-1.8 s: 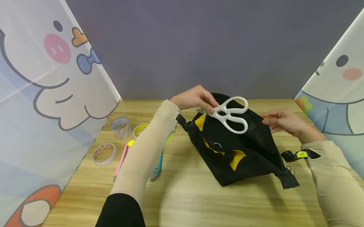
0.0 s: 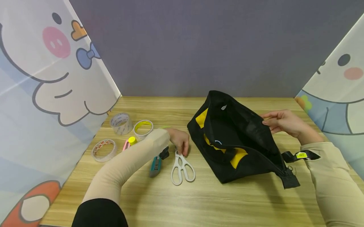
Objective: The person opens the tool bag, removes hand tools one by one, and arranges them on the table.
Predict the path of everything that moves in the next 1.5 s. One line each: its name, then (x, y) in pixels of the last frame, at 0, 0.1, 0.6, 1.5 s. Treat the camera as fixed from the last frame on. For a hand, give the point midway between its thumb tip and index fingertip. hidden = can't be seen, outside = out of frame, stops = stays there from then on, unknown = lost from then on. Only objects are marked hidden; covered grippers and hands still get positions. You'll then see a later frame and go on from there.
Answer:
large white scissors: (180, 160) (179, 160) (186, 166) (186, 166)
left hand: (181, 157) (182, 157) (195, 136) unknown

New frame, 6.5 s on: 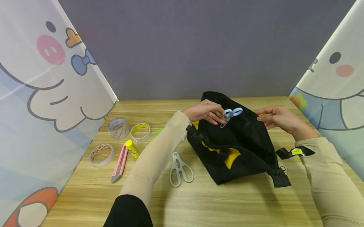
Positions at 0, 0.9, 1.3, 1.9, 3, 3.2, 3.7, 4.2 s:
small light blue scissors: (229, 116) (222, 114) (208, 118) (186, 139) (182, 161) (184, 164) (187, 163) (187, 163)
left hand: (227, 113) (218, 123) (204, 128) (183, 151) (179, 173) (180, 174) (182, 174) (194, 143)

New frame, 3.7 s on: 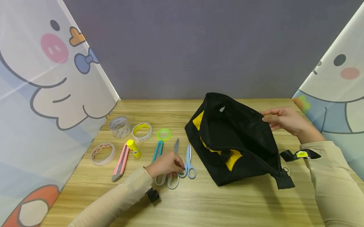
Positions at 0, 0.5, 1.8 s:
left hand: (183, 175) (195, 144) (232, 155)

